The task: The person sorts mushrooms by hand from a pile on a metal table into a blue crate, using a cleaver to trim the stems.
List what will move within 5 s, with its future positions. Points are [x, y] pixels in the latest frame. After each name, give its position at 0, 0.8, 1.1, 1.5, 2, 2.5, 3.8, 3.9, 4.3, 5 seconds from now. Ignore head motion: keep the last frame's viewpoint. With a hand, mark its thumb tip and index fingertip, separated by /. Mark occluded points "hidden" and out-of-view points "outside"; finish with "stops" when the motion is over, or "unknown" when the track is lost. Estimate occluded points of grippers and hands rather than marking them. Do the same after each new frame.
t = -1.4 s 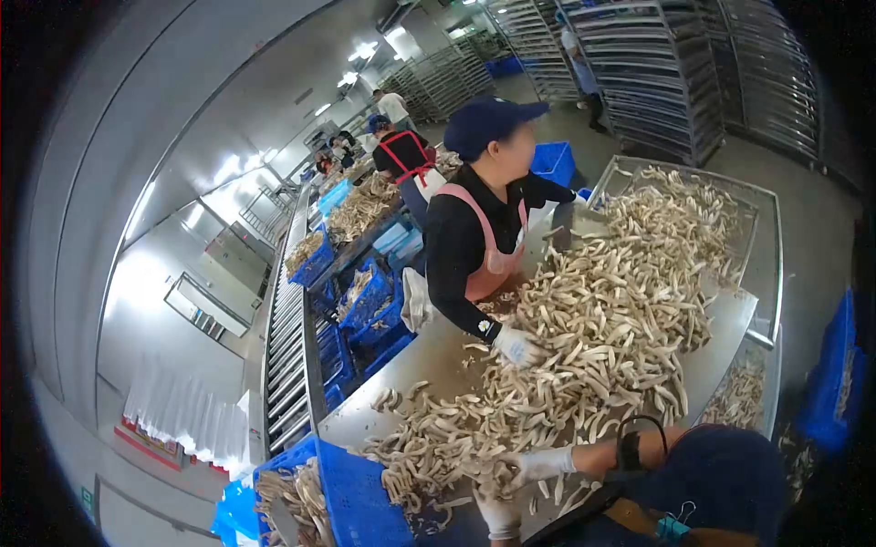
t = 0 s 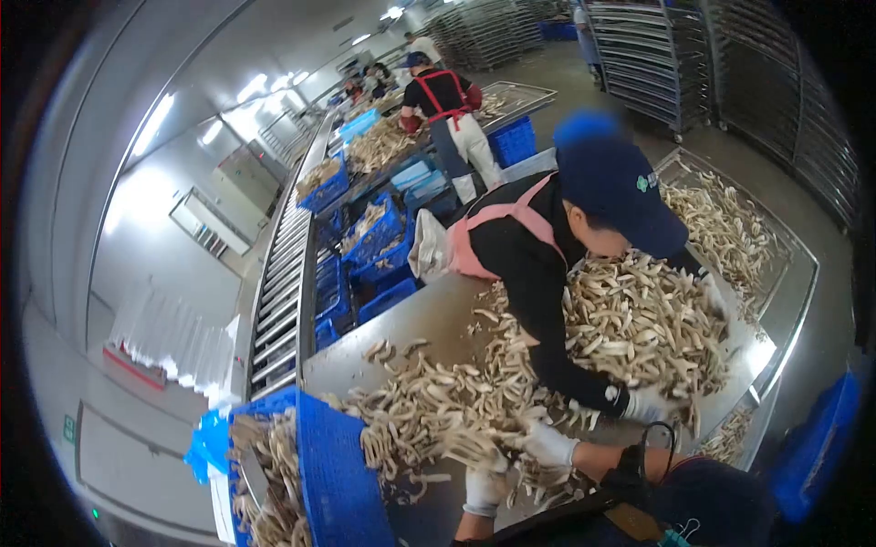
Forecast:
bunch of pale mushrooms: [479, 449] [500, 466] [517, 457] [506, 422] [517, 429] [514, 414] [532, 429] [531, 433] [538, 452] [543, 454]
left hand: [507, 460]/[511, 451] [524, 488]/[529, 482] [522, 480]/[527, 467] [475, 428]/[486, 428] [491, 440]/[498, 432] [523, 422]/[521, 413] [545, 450]/[546, 435] [538, 463]/[540, 448] [548, 464]/[553, 452] [511, 438]/[480, 426]
right hand: [512, 444]/[508, 419] [516, 464]/[510, 454] [530, 471]/[523, 470] [528, 390]/[517, 390] [541, 449]/[525, 418] [542, 417]/[535, 402] [546, 427]/[536, 420] [549, 442]/[537, 418] [543, 457]/[528, 432] [553, 480]/[536, 472]

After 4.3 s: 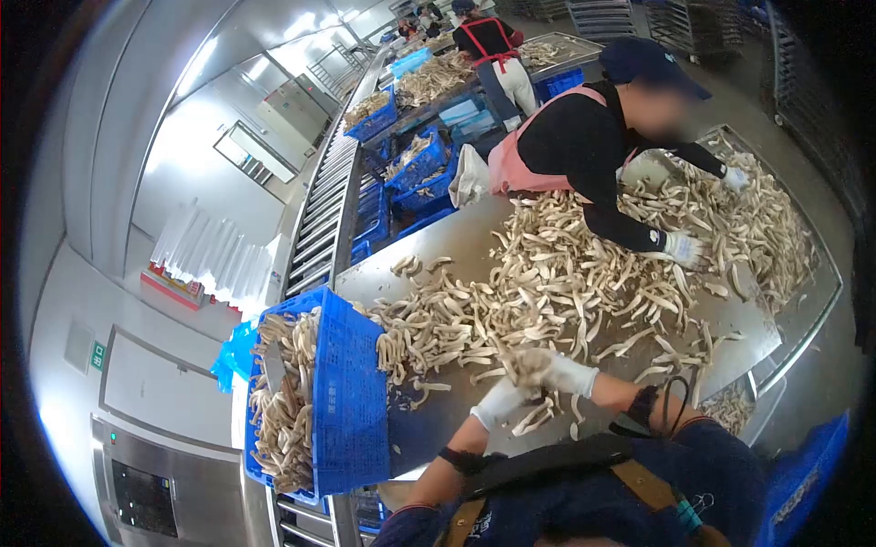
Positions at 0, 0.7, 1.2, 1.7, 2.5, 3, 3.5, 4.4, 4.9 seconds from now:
cluster of long-stemmed mushrooms: hidden hidden [389, 351] [391, 356] [536, 379] [578, 397] [576, 381] [562, 376] [575, 376]
left hand: [533, 381]/[540, 372] [511, 360]/[484, 342] [412, 384]/[395, 390] [395, 382]/[398, 376] [542, 404]/[531, 374] [592, 432]/[575, 395] [583, 397]/[576, 372] [572, 384]/[567, 366] [568, 380]/[571, 375]
right hand: [528, 370]/[519, 345] [539, 406]/[526, 394] [500, 322]/[496, 303] [395, 346]/[383, 341] [547, 376]/[541, 368] [576, 393]/[562, 392] [584, 387]/[577, 381] [585, 371]/[577, 363] [595, 360]/[591, 356]

